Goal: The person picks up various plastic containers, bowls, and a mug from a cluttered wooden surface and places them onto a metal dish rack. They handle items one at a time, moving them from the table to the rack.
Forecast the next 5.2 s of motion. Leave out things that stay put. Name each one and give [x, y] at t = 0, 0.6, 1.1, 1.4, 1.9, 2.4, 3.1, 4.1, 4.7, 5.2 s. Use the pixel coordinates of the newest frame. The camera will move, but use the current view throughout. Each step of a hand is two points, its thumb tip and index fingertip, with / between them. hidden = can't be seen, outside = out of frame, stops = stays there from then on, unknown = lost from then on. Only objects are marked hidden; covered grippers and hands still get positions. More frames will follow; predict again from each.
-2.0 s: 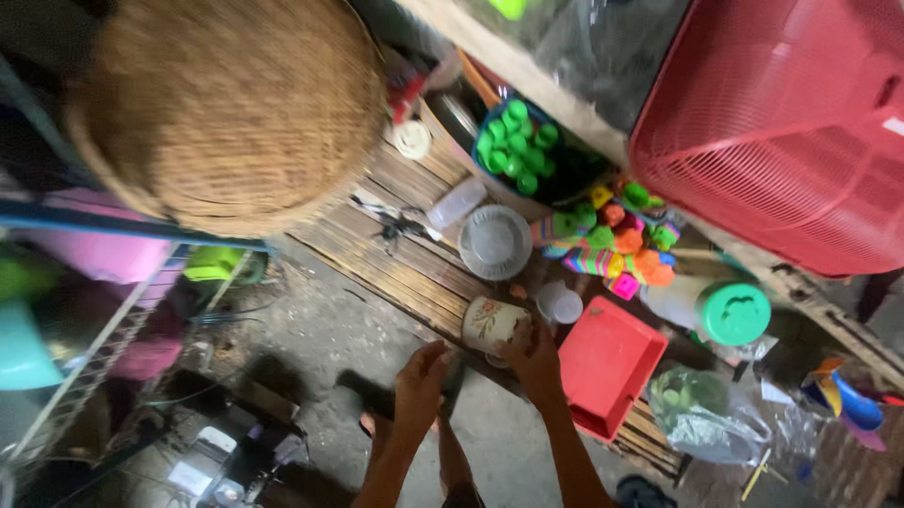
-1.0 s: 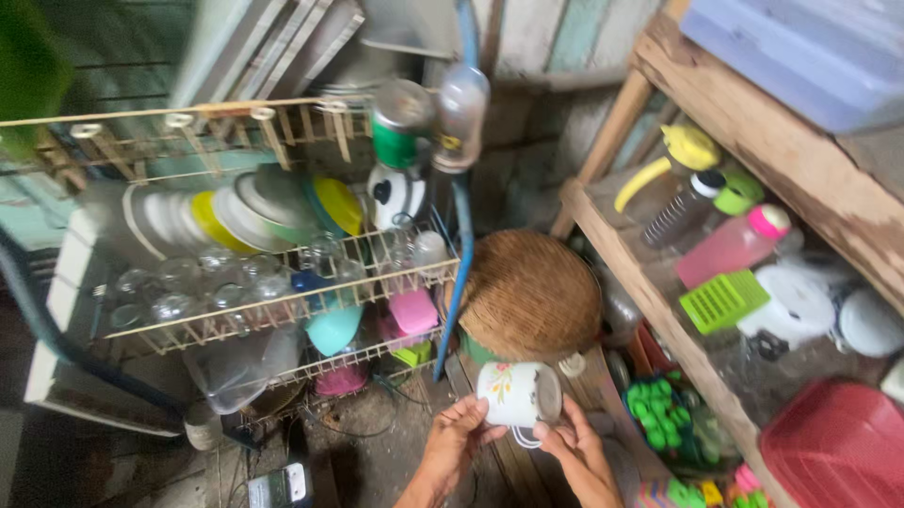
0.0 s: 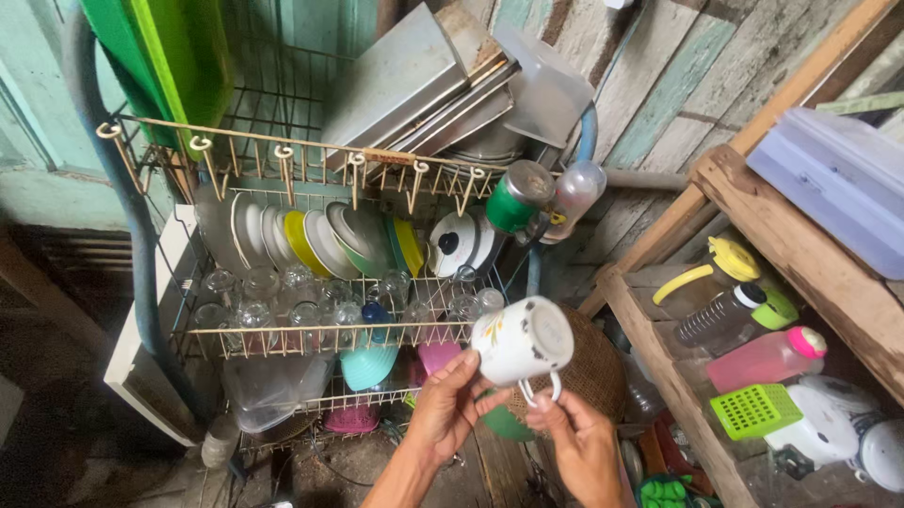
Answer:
white floral enamel mug: [521, 340] [525, 183] [477, 169] [476, 170] [475, 180] [473, 179] [481, 176] stops
left hand: [472, 356]/[490, 348] [422, 332]/[447, 323] [405, 318]/[429, 304] [407, 313]/[428, 302] [403, 316]/[423, 307] [401, 321]/[422, 314] [397, 368]/[417, 369] [445, 446]/[453, 446] [492, 480]/[494, 480] outside
right hand: [545, 403]/[534, 398] [541, 236]/[531, 241] [485, 208]/[483, 218] [478, 208]/[482, 223] [469, 214]/[475, 231] [471, 226]/[480, 223] [510, 330]/[510, 327] outside outside outside

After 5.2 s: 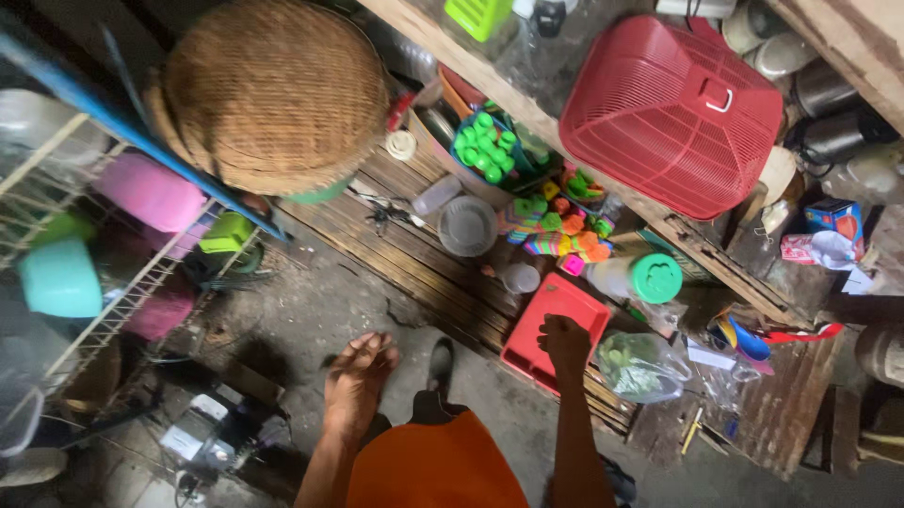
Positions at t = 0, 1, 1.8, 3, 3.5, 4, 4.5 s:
clear plastic measuring cup with handle: [520, 278] [520, 278] [514, 273] [467, 233] [418, 231] [287, 188] outside
left hand: [371, 343]/[374, 337] [445, 328]/[453, 333] [449, 323]/[453, 328] [451, 281]/[448, 271] [415, 278]/[415, 267] [314, 258]/[321, 243] outside
right hand: [550, 317]/[546, 318] [515, 319]/[519, 319] [510, 307]/[513, 306] [496, 297]/[489, 287] [486, 266]/[478, 258] [394, 230]/[391, 219] outside

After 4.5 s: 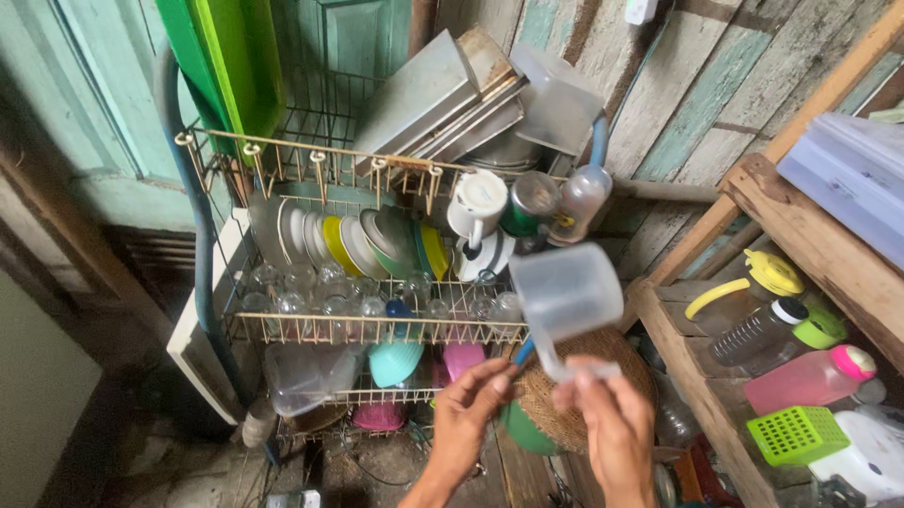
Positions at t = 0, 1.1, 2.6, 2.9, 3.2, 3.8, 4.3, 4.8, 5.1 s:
clear plastic measuring cup with handle: [566, 292] [461, 142] [426, 244] stops
left hand: [500, 383]/[504, 364] [414, 305]/[427, 297] [444, 373]/[455, 375] [473, 452]/[478, 453] outside outside outside outside outside
right hand: [588, 376]/[574, 363] [464, 194]/[473, 200] [528, 391]/[525, 393] outside outside outside outside outside outside

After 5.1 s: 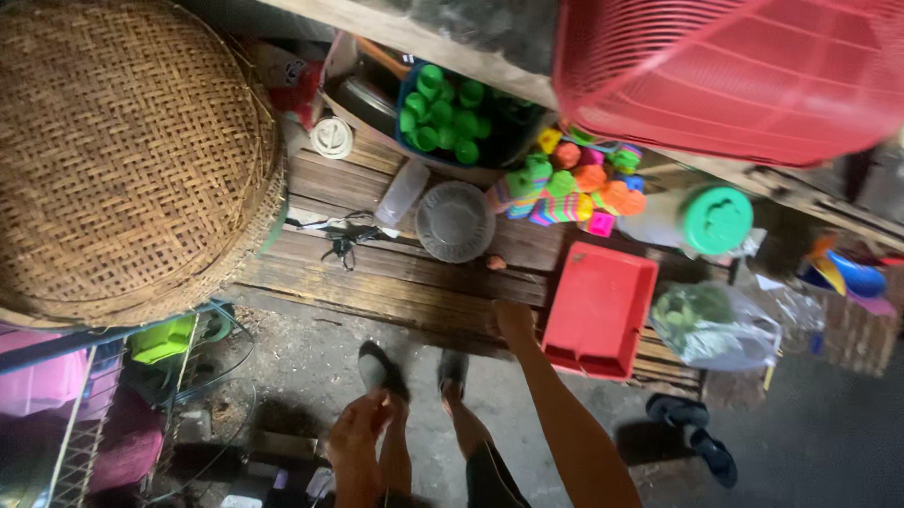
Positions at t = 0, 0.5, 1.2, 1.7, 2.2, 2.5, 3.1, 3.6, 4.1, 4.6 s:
translucent fluted plastic mold bowl: [455, 222] [457, 220] [451, 259] [445, 311] [352, 357] [278, 371] outside hidden hidden hidden
left hand: [370, 399]/[379, 390] [393, 337]/[398, 337] [419, 322]/[408, 313] [426, 380]/[405, 344] [397, 506]/[314, 467] outside unknown
right hand: [492, 301]/[490, 320] [473, 256]/[470, 261] [479, 302]/[476, 306] [504, 342]/[493, 353] [467, 345]/[444, 350] [400, 346]/[390, 335] [142, 446]/[136, 317] unknown

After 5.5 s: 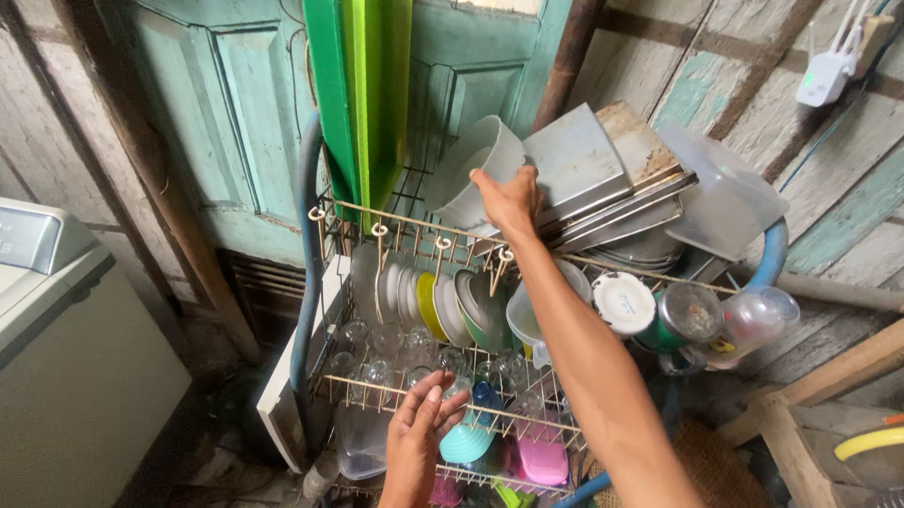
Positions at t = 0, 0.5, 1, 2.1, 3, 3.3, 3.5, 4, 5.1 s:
translucent fluted plastic mold bowl: [475, 175] [482, 175] [478, 167] [495, 170] [523, 97] [497, 121] [472, 137] [463, 173] [480, 189]
left hand: [432, 392]/[441, 375] [434, 395]/[443, 379] [437, 399]/[447, 383] [488, 178]/[484, 173] [430, 126]/[450, 113] [402, 167]/[419, 169] [361, 240]/[376, 231] [371, 392]/[389, 383] [389, 417]/[404, 409]
right hand: [472, 171]/[521, 171] [489, 166]/[501, 197] [523, 184]/[526, 184] [631, 283]/[621, 270] [605, 157]/[575, 156] [549, 154]/[546, 162] [509, 141]/[521, 162] [472, 163]/[503, 176] [498, 182]/[518, 198]

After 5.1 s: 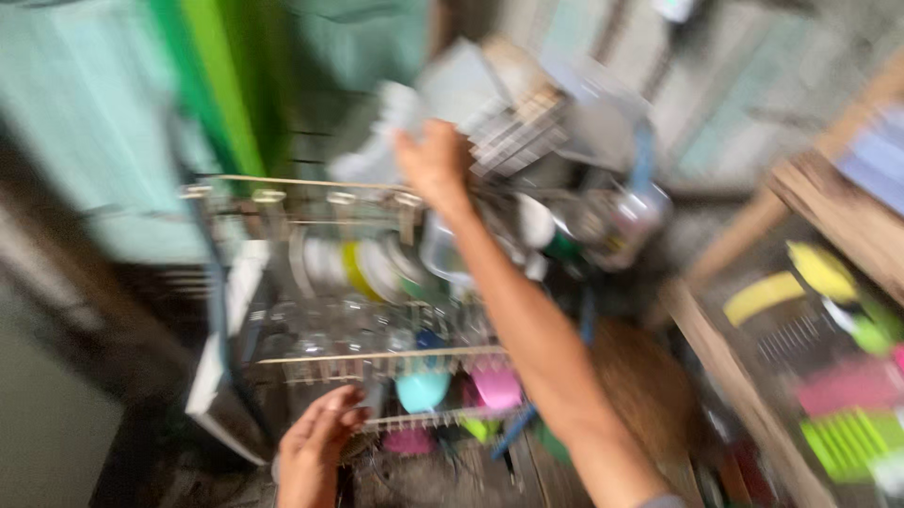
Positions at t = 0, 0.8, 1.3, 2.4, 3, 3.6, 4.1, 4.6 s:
left hand: [333, 403]/[350, 391] outside outside outside outside outside outside outside
right hand: [393, 132]/[420, 146] outside outside outside outside outside outside outside

